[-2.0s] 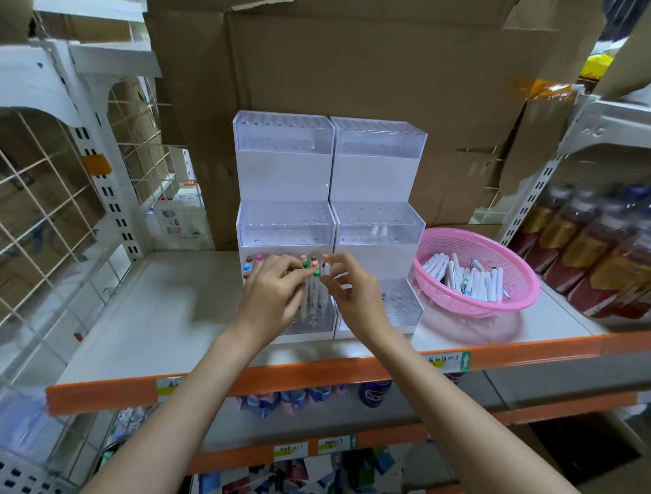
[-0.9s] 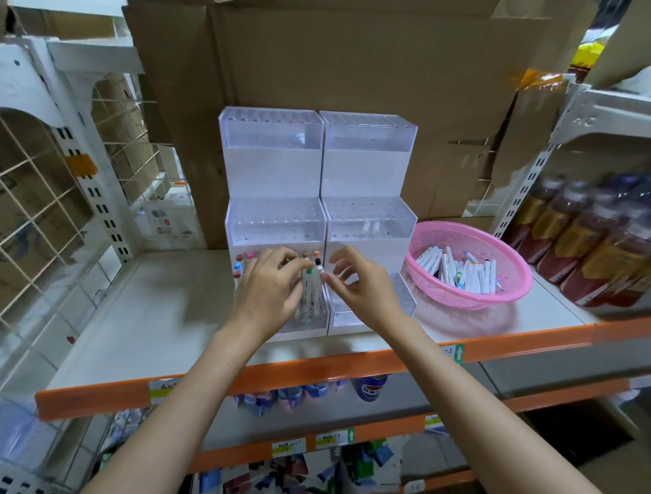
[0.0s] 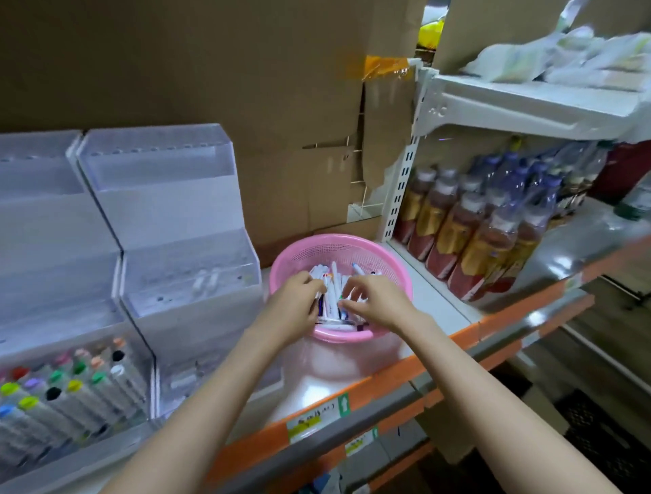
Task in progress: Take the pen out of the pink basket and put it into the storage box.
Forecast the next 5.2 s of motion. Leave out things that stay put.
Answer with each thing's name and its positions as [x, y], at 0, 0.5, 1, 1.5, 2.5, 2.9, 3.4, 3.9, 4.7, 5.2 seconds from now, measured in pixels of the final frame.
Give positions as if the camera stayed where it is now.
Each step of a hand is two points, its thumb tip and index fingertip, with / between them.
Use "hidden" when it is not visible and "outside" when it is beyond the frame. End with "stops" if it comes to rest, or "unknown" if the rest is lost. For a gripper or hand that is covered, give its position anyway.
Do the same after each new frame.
white marker with pale grey cap: hidden hidden hidden [308, 273] [308, 266] [320, 255] [290, 270] [100, 345] outside outside
white marker with blue cap: hidden hidden hidden [341, 277] [334, 278] [339, 259] [308, 264] [146, 339] outside outside
left hand: [312, 299]/[323, 290] [310, 280]/[302, 274] [322, 280]/[309, 288] [309, 278]/[304, 285] [315, 267]/[317, 238] [328, 258]/[326, 228] [301, 270]/[293, 234] [107, 343]/[70, 307] outside outside
right hand: [340, 302]/[345, 297] [338, 278]/[339, 273] [343, 275]/[350, 277] [336, 277]/[339, 274] [332, 269]/[335, 262] [336, 266]/[336, 234] [301, 272]/[303, 238] [129, 341]/[129, 294] outside outside

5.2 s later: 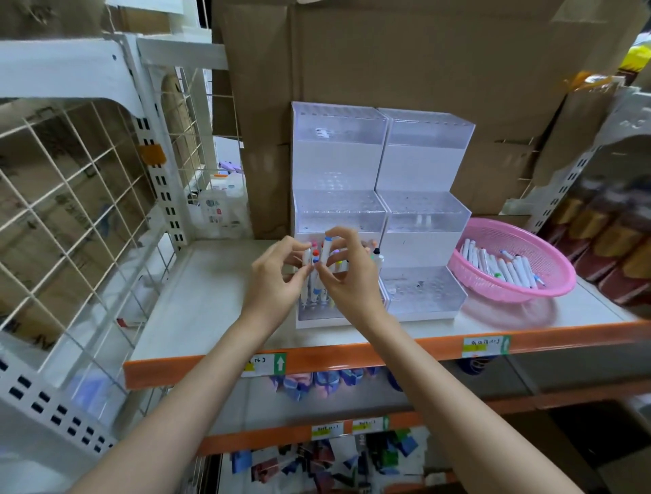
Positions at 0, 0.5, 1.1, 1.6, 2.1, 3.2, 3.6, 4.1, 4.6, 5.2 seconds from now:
white marker with pale grey cap: [305, 273] [306, 281] [307, 290] [303, 293] [304, 295] [298, 288] stops
white marker with blue cap: [322, 263] [322, 266] [322, 273] [315, 284] [316, 291] [311, 288] stops
left hand: [314, 265]/[312, 251] [309, 275]/[310, 262] [309, 280]/[311, 273] [300, 283]/[302, 272] [301, 290]/[303, 273] [428, 297]/[425, 261] [505, 285]/[499, 262] [477, 258]/[473, 251] [490, 262]/[476, 257] [488, 261]/[482, 220]
right hand: [318, 263]/[325, 236] [317, 267]/[324, 241] [316, 269]/[322, 243] [313, 277]/[315, 260] [317, 280]/[323, 267] [448, 270]/[459, 252] [518, 264]/[521, 249] [528, 267]/[518, 255] [510, 260]/[501, 263] [510, 263]/[505, 230]

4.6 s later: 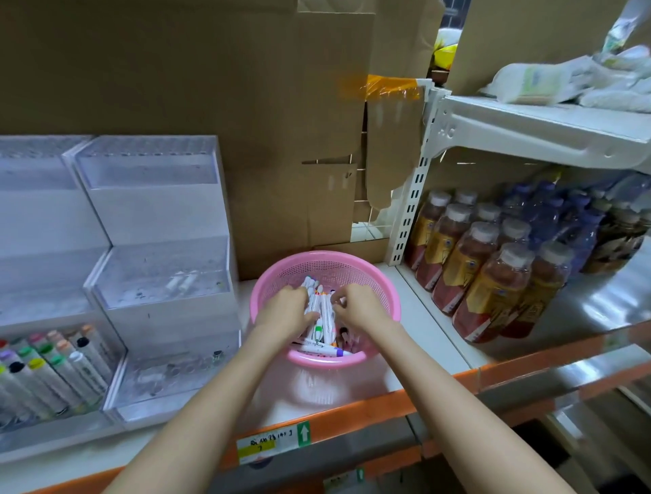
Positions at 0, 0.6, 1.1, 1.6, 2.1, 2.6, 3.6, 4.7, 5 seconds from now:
white marker with teal cap: hidden [298, 285] [299, 268] [197, 278] outside outside outside outside outside
white marker with pale pink cap: hidden [338, 301] [328, 281] [225, 275] [61, 314] outside outside outside outside
left hand: [316, 310]/[303, 304] [306, 312]/[299, 260] [305, 278]/[303, 239] [205, 285]/[199, 239] [11, 339]/outside outside outside outside outside
right hand: [340, 305]/[335, 308] [336, 310]/[332, 268] [322, 289]/[326, 248] [215, 288]/[228, 234] [51, 338]/[55, 273] outside outside outside outside

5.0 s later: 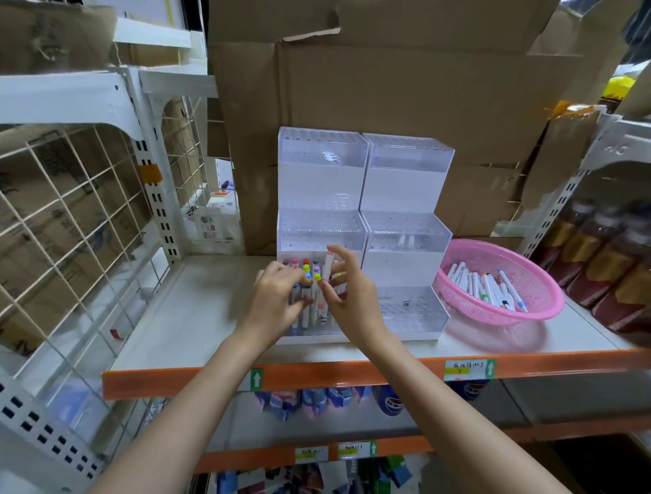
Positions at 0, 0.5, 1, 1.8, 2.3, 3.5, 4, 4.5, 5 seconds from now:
white marker with pale pink cap: [325, 278] [323, 281] [321, 292] [314, 308] [315, 309] hidden hidden hidden hidden
left hand: [309, 303]/[306, 288] [294, 304]/[303, 282] [295, 301]/[304, 282] [295, 311]/[310, 273] [298, 308]/[309, 273] [489, 284]/[485, 276] [485, 285]/[470, 277] [487, 291]/[471, 277] [474, 271]/[471, 260]
right hand: [321, 281]/[326, 249] [318, 283]/[323, 249] [320, 291]/[322, 265] [315, 301]/[316, 277] [311, 294]/[320, 280] [499, 283]/[495, 268] [487, 281]/[491, 270] [488, 283]/[495, 285] [497, 266]/[499, 274]

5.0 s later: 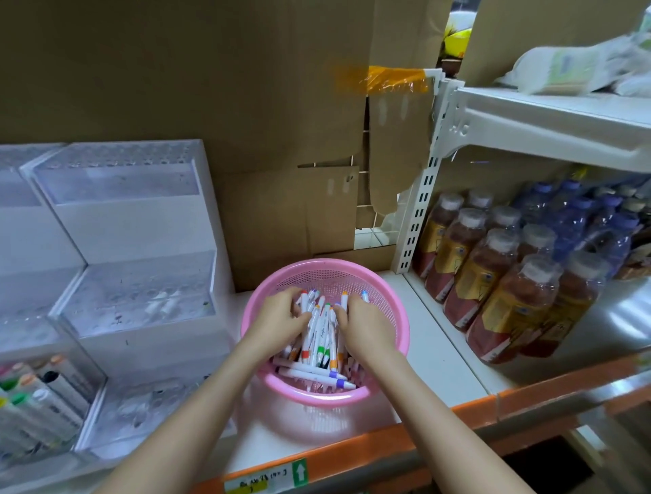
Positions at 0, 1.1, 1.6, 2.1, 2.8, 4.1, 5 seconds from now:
white marker with red cap: [302, 309] [301, 288] [120, 361] outside outside outside outside
white marker with orange cap: [344, 309] [327, 286] [183, 338] [1, 406] outside [6, 427] [18, 442]
left hand: [309, 311]/[309, 293] [305, 287]/[304, 255] [130, 342]/[113, 306] outside outside outside outside
right hand: [338, 300]/[346, 307] [321, 289]/[321, 254] [171, 337]/[165, 290] outside outside outside outside

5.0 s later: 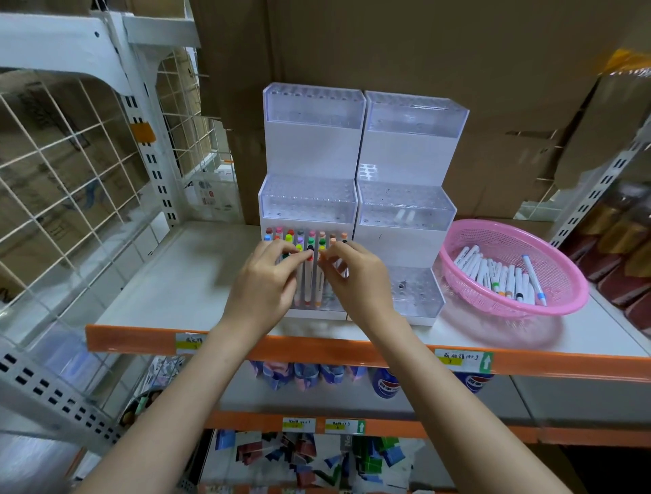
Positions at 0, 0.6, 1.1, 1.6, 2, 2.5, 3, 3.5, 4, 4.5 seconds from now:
white marker with indigo cap: hidden hidden hidden hidden hidden [477, 243] [512, 227] [452, 211] [329, 223] [329, 255]
white marker with light blue cap: hidden hidden hidden hidden hidden [514, 257] [527, 236] [469, 226] [365, 239] [351, 254]
left hand: [286, 273]/[305, 251] [324, 261]/[323, 239] [484, 271]/[483, 253] [463, 251]/[461, 246] [461, 260]/[461, 259] [478, 253]/[481, 227] [512, 237]/[528, 204] [453, 221]/[465, 181] [342, 226]/[330, 194] [339, 244]/[330, 232]
right hand: [321, 258]/[325, 259] [352, 253]/[362, 237] [496, 270]/[503, 260] [543, 271]/[533, 268] [522, 269]/[511, 262] [515, 271]/[514, 233] [514, 245]/[531, 201] [459, 236]/[474, 186] [360, 245]/[368, 201] [349, 258]/[351, 218]

